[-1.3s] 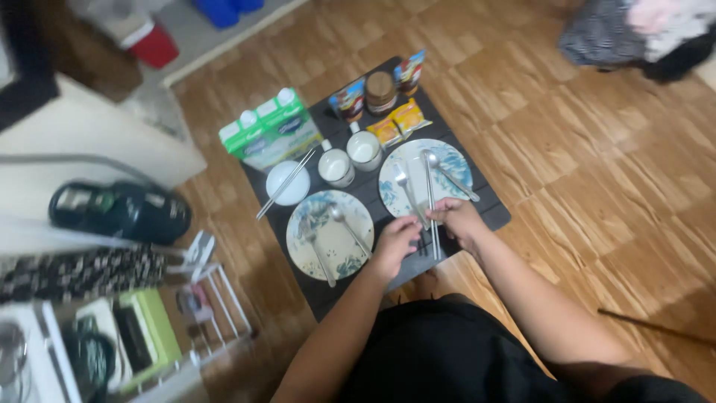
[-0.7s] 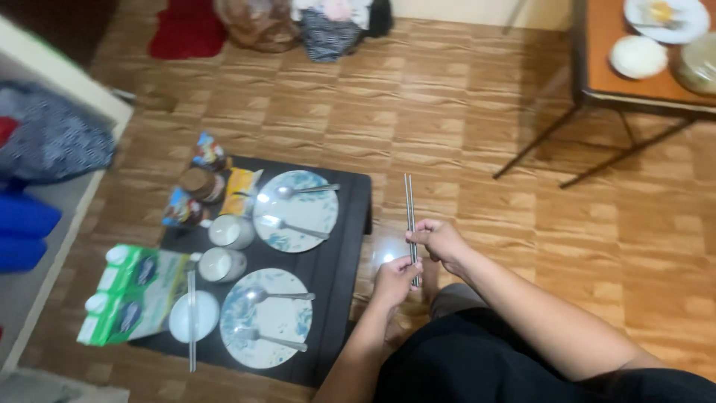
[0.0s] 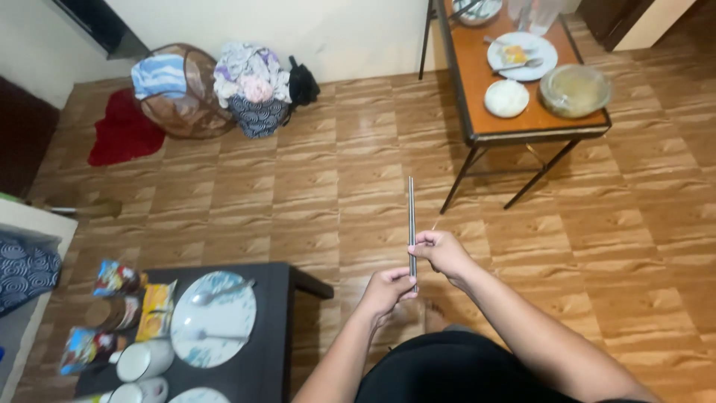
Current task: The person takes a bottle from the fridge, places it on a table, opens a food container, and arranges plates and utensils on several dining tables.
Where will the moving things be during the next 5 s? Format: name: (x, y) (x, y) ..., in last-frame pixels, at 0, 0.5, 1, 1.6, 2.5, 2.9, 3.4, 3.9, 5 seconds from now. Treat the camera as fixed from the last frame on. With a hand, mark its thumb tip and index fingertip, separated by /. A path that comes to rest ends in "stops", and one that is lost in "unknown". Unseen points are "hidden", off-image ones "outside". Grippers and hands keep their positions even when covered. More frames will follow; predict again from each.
pair of silver metal chopsticks: (412, 233) (427, 169) (357, 112) (213, 79) outside outside outside outside outside
left hand: (414, 278)/(418, 275) (428, 231)/(429, 225) (380, 175)/(382, 173) (261, 132)/(263, 132) (186, 72)/(191, 72) (250, 56)/(256, 58) (345, 68)/(346, 70) (398, 40)/(397, 41) (456, 40)/(457, 43)
right hand: (411, 249)/(410, 247) (425, 196)/(422, 196) (373, 155)/(371, 157) (247, 115)/(246, 118) (180, 50)/(180, 51) (257, 44)/(259, 44) (351, 47)/(351, 48) (407, 19)/(408, 19) (490, 19)/(491, 23)

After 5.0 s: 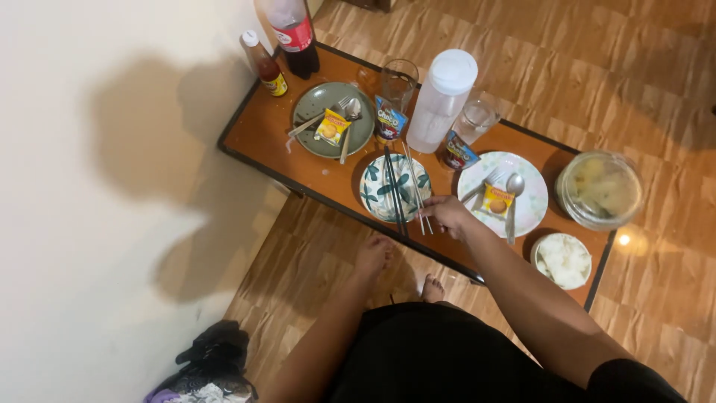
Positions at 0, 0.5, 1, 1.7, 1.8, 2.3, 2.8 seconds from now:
pair of silver metal chopsticks: (416, 190) (413, 188) (408, 185) (408, 189) (410, 191) (430, 215) (430, 215)
left hand: (388, 242)/(391, 242) (397, 242)/(399, 243) (395, 233)/(392, 234) (387, 231)/(386, 230) (385, 229)/(384, 227) (369, 214)/(384, 194) (366, 215)/(396, 181)
right hand: (420, 211)/(418, 209) (412, 209)/(415, 206) (410, 205)/(415, 204) (415, 205)/(424, 200) (422, 204)/(428, 199) (484, 229)/(475, 222) (541, 238)/(521, 226)

